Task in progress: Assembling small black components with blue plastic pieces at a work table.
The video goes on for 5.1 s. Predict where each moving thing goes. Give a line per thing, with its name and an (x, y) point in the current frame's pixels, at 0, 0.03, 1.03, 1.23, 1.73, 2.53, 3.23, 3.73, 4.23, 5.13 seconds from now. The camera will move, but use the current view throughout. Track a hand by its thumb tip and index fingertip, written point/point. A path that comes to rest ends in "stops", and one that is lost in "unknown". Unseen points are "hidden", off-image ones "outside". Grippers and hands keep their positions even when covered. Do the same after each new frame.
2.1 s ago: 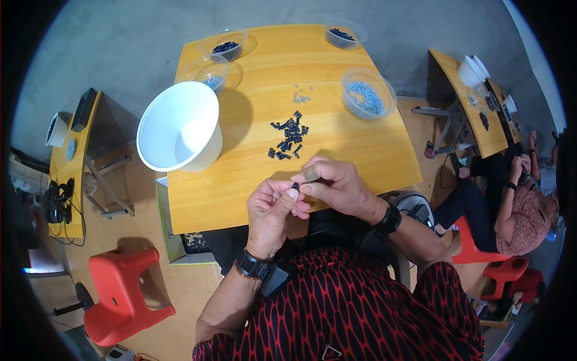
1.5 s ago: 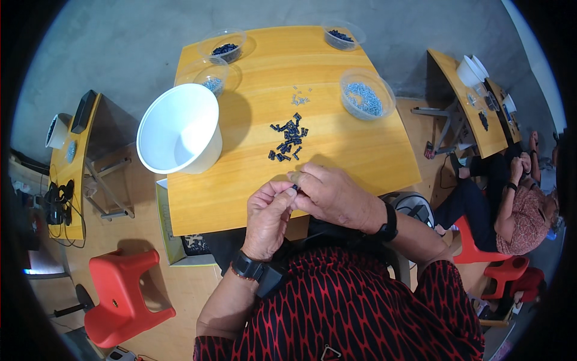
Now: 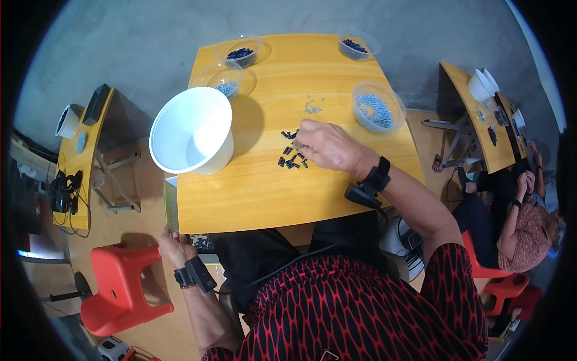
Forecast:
small gray metal block tool: (298, 143) (300, 141) (287, 158) (274, 149) (309, 117) (301, 121) (322, 109) (334, 115) (308, 159) (281, 171)
left hand: (165, 226)/(165, 229) (163, 226)/(163, 228) (278, 189)/(276, 180) (270, 188)/(271, 181) unknown
right hand: (306, 149)/(305, 148) (305, 148)/(304, 147) (302, 167)/(293, 161) (292, 160)/(285, 156) (320, 127)/(309, 121) (314, 130)/(301, 124) (326, 115)/(326, 113) (329, 123)/(333, 122) (303, 171)/(302, 169) (294, 189)/(288, 182)

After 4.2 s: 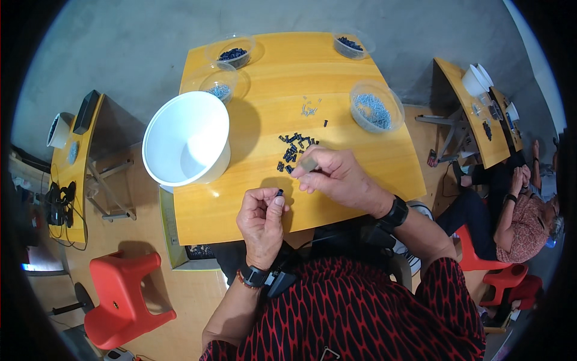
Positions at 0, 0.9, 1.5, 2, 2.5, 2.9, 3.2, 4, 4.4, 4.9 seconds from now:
small gray metal block tool: (308, 164) (280, 178) (295, 185) (303, 187) (301, 189) (327, 138) (319, 138) (300, 173) (299, 174) (295, 181)
right hand: (303, 177)/(302, 175) (296, 196)/(288, 189) (293, 195)/(294, 193) (296, 201)/(295, 199) (295, 200)/(295, 200) (324, 150)/(325, 148) (318, 146)/(322, 143) (293, 185)/(288, 184) (291, 187)/(288, 185) (287, 193)/(290, 192)

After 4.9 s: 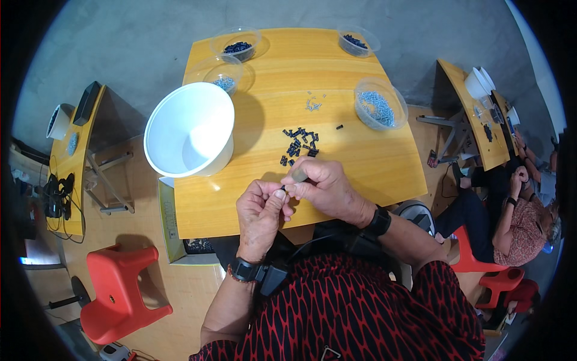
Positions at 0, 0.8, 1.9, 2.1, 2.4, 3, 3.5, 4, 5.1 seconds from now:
small gray metal block tool: (298, 175) (286, 177) (283, 183) (293, 153) (299, 125) (314, 122) (320, 176) (336, 111) (327, 113)
small black component: (283, 188) (283, 186) (256, 186) (251, 186) (143, 202) hidden hidden hidden hidden
small black component: hidden hidden hidden hidden hidden (302, 134) (302, 190) (288, 190) (293, 190)
left hand: (282, 189)/(282, 191) (278, 187)/(280, 189) (279, 190)/(281, 194) (257, 189)/(258, 193) (150, 202)/(150, 205) (151, 209)/(144, 211) (299, 194)/(295, 186) (289, 192)/(286, 190) (296, 193)/(293, 188)
right hand: (290, 187)/(293, 186) (286, 199)/(287, 181) (284, 204)/(282, 189) (295, 172)/(292, 159) (304, 132)/(300, 128) (312, 137)/(311, 133) (310, 191)/(309, 189) (337, 120)/(336, 116) (330, 117)/(330, 115)

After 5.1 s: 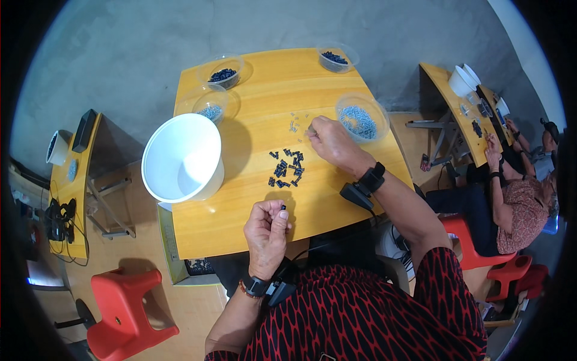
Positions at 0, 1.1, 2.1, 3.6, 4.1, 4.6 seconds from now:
small gray metal block tool: (311, 132) (296, 191) (304, 151) (298, 188) (296, 190) (298, 199)
right hand: (314, 135)/(314, 133) (290, 204)/(291, 202) (303, 164)/(303, 164) (292, 198)/(284, 196) (291, 201)/(284, 200) (291, 210)/(286, 207)

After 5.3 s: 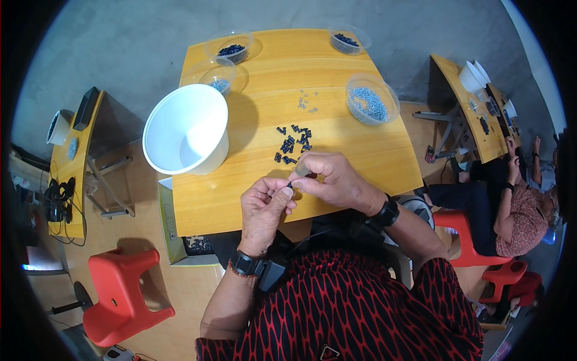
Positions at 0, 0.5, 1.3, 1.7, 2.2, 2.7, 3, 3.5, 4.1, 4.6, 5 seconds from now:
small gray metal block tool: (303, 169) (304, 166) (294, 186) (307, 141) (282, 138) (288, 105) (282, 42) (260, 42) (302, 59) (301, 82) hidden
clear plastic bowl: (230, 48) (230, 48) (230, 48) (230, 48) (230, 48) (230, 48) (230, 48) (232, 46) (275, 64) (273, 92) (269, 97)
small black component: (289, 185) (289, 185) (282, 186) (278, 187) (147, 219) hidden hidden hidden hidden hidden hidden
left hand: (288, 188)/(288, 187) (285, 189)/(287, 186) (291, 194)/(294, 199) (275, 190)/(275, 193) (152, 219)/(153, 223) (179, 235)/(178, 236) (186, 234)/(186, 235) (173, 237)/(172, 238) (186, 215)/(182, 208) (282, 166)/(248, 135) (282, 153)/(244, 129)
right hand: (298, 183)/(302, 180) (298, 195)/(296, 177) (297, 206)/(301, 197) (310, 166)/(305, 151) (287, 157)/(282, 140) (282, 121)/(281, 109) (269, 48)/(279, 50) (248, 47)/(253, 51) (300, 71)/(298, 66) (293, 102)/(294, 89) (293, 107)/(289, 84)

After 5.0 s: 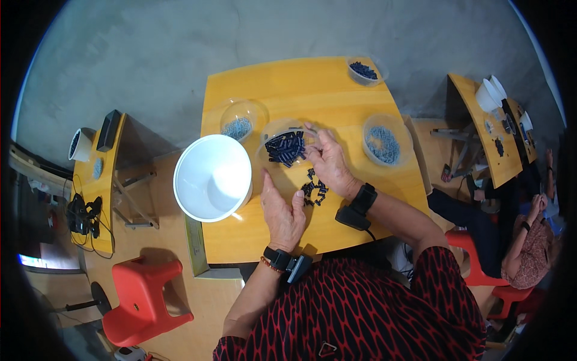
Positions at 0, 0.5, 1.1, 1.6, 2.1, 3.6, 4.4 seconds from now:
small gray metal block tool: hidden hidden hidden (325, 127) (323, 93) hidden hidden
clear plastic bowl: (288, 144) (285, 145) (291, 150) (297, 138) (300, 79) stops
left hand: (300, 194)/(264, 172) (299, 195)/(268, 171) (304, 194)/(272, 169) (304, 195)/(279, 169) (303, 194)/(280, 170) (296, 194)/(272, 171) (293, 196)/(272, 171)
right hand: (311, 148)/(306, 125) (310, 150)/(307, 128) (313, 151)/(309, 134) (315, 143)/(314, 124) (311, 97)/(311, 89) (279, 159)/(271, 157) (293, 174)/(284, 173)

